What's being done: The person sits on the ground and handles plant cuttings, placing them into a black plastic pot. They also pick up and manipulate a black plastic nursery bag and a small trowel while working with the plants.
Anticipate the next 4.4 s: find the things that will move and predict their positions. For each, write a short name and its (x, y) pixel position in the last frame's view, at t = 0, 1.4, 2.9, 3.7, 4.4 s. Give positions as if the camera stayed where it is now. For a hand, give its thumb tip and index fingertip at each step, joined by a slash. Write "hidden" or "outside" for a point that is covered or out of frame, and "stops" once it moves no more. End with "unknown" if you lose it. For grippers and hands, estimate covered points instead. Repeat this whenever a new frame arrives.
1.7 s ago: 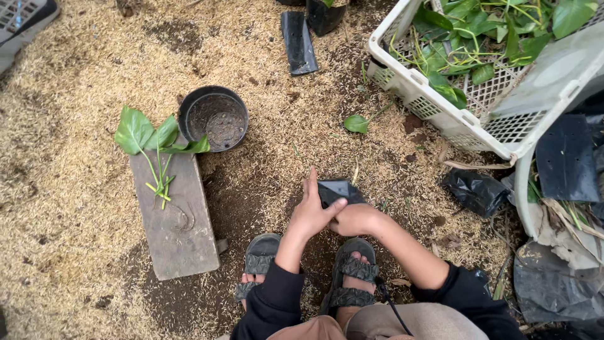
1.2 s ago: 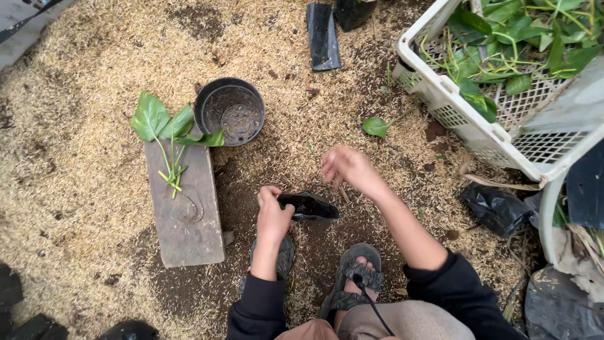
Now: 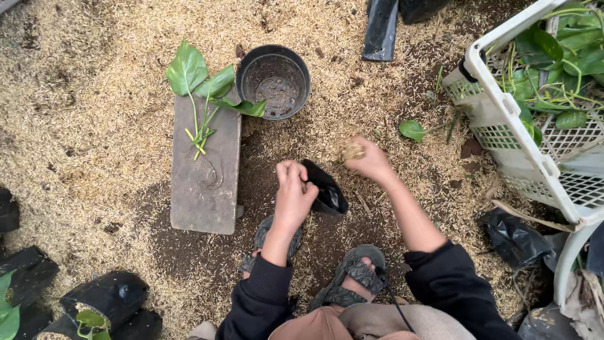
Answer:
small black plastic nursery bag: (325, 188) (334, 185) (329, 183) (316, 174) (311, 171)
left hand: (309, 185)/(302, 178) (320, 195)/(325, 190) (315, 187)/(313, 176) (304, 193)/(292, 166) (304, 193)/(300, 160)
right hand: (346, 166)/(348, 144) (341, 182)/(350, 157) (347, 175)/(348, 167) (392, 153)/(404, 131) (359, 181)/(358, 175)

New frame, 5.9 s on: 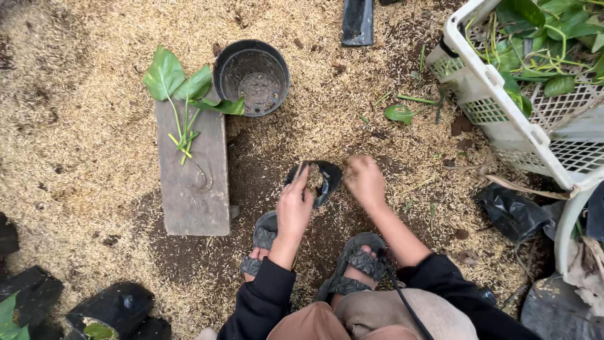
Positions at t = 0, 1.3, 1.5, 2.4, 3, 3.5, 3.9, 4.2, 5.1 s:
small black plastic nursery bag: (316, 180) (326, 182) (328, 180) (340, 178) (343, 163) (355, 150) (353, 148) (342, 146) (344, 148)
left hand: (306, 190)/(305, 167) (314, 209)/(305, 175) (315, 208)/(307, 173) (330, 189)/(334, 163) (326, 164)/(321, 159) (328, 163)/(344, 155) (332, 164)/(329, 137) (330, 165)/(328, 141) (325, 161)/(330, 138)
right hand: (348, 175)/(345, 161) (318, 154)/(291, 150) (328, 170)/(309, 153) (335, 180)/(341, 162) (349, 192)/(336, 174) (365, 190)/(383, 165) (371, 180)/(370, 178) (357, 138)/(357, 133) (362, 159)/(350, 153)

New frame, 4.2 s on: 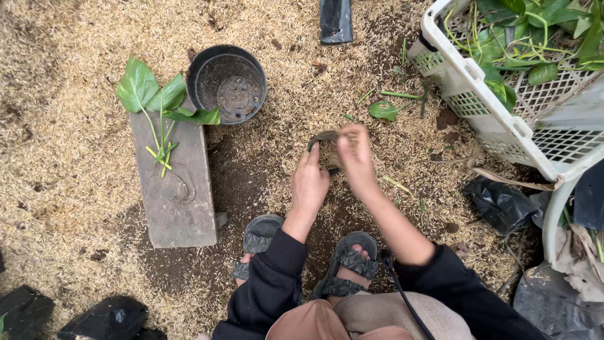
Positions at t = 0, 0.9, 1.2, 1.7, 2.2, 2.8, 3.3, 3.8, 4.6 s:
small black plastic nursery bag: (327, 151) (330, 153) (329, 160) (331, 158) (323, 154) (312, 163) (319, 160) (319, 160) (310, 152)
left hand: (317, 171)/(314, 147) (311, 168)/(315, 145) (305, 173)/(312, 150) (310, 175)/(307, 146) (311, 178)/(304, 146) (284, 195)/(292, 184) (251, 194)/(257, 186) (228, 164)/(237, 153) (297, 152)/(293, 146)
right hand: (340, 144)/(340, 138) (348, 163)/(335, 158) (374, 153)/(353, 131) (374, 160)/(371, 153) (330, 176)/(318, 154) (326, 178)/(312, 161) (266, 171)/(263, 151) (251, 179)/(250, 164) (319, 165)/(310, 150)

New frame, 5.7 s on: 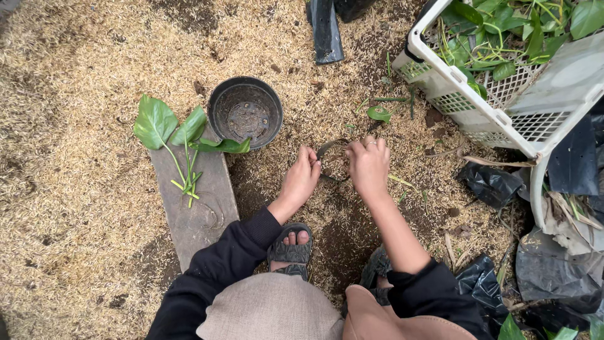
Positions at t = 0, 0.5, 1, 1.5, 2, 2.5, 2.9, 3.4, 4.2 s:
bunch of green pothos cuttings: (183, 143) (183, 143) (183, 143) (177, 153) (187, 135) (245, 144) (256, 133) (266, 136) (272, 153)
left hand: (317, 162)/(312, 157) (319, 163)/(318, 154) (195, 182)/(149, 170) (185, 186)/(172, 181) (225, 170)/(240, 160) (276, 165)/(286, 148) (295, 173)/(305, 149) (301, 170)/(312, 166) (316, 171)/(318, 168)
right hand: (350, 148)/(352, 146) (338, 161)/(335, 157) (403, 166)/(416, 146) (341, 180)/(336, 166) (263, 207)/(259, 172) (289, 181)/(287, 177) (309, 176)/(288, 178) (307, 179)/(302, 164) (342, 165)/(334, 156)

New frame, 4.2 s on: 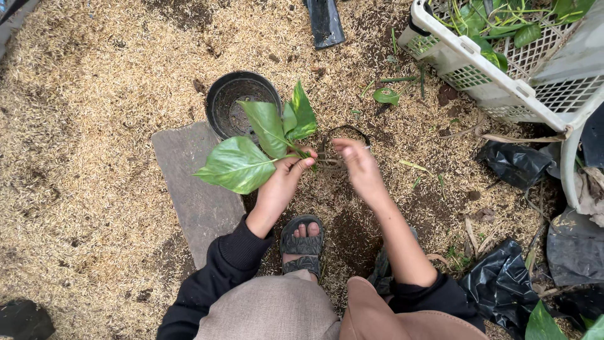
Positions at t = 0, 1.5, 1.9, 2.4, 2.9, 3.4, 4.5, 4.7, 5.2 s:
bunch of green pothos cuttings: (268, 144) (265, 135) (270, 130) (264, 137) (279, 142) (287, 136) (278, 129) (279, 123) (275, 119)
left hand: (313, 161)/(315, 157) (311, 140)/(313, 134) (314, 147)/(322, 147) (305, 135)/(314, 132) (320, 148)/(325, 144) (326, 150)/(330, 147) (324, 131)/(333, 124) (323, 129)/(333, 121) (319, 125)/(329, 120)
right hand: (341, 152)/(332, 143) (316, 158)/(319, 155) (338, 143)/(332, 139) (324, 145)/(319, 136) (330, 154)/(335, 144) (338, 162)/(337, 156) (340, 139)/(338, 127) (345, 136)/(349, 128) (339, 136)/(338, 132)

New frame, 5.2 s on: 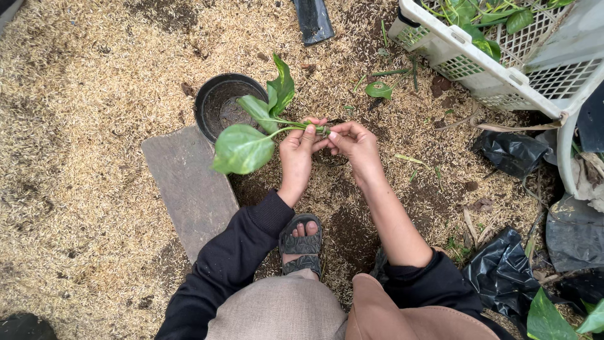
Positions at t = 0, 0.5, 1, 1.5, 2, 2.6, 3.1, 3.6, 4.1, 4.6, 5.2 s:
bunch of green pothos cuttings: (265, 123) (275, 123) (302, 128) (311, 132) (327, 143) (342, 142) (342, 133) (338, 142) stops
left hand: (310, 127)/(320, 121) (316, 129)/(324, 125) (332, 141)/(334, 139) (337, 145)/(340, 143) (338, 154)/(337, 155) (338, 156)/(336, 157) (337, 146)/(335, 147) (335, 151)/(335, 151) (333, 147)/(337, 138) (330, 150)/(342, 134) (333, 150)/(340, 140)
right hand: (331, 136)/(330, 132) (348, 157)/(339, 140) (351, 170)/(341, 157) (349, 165)/(347, 141) (344, 158)/(344, 153) (352, 158)/(347, 152) (353, 167)/(351, 162) (308, 195)/(308, 192) (348, 174)/(347, 159) (356, 157)/(364, 132) (352, 160)/(358, 150)

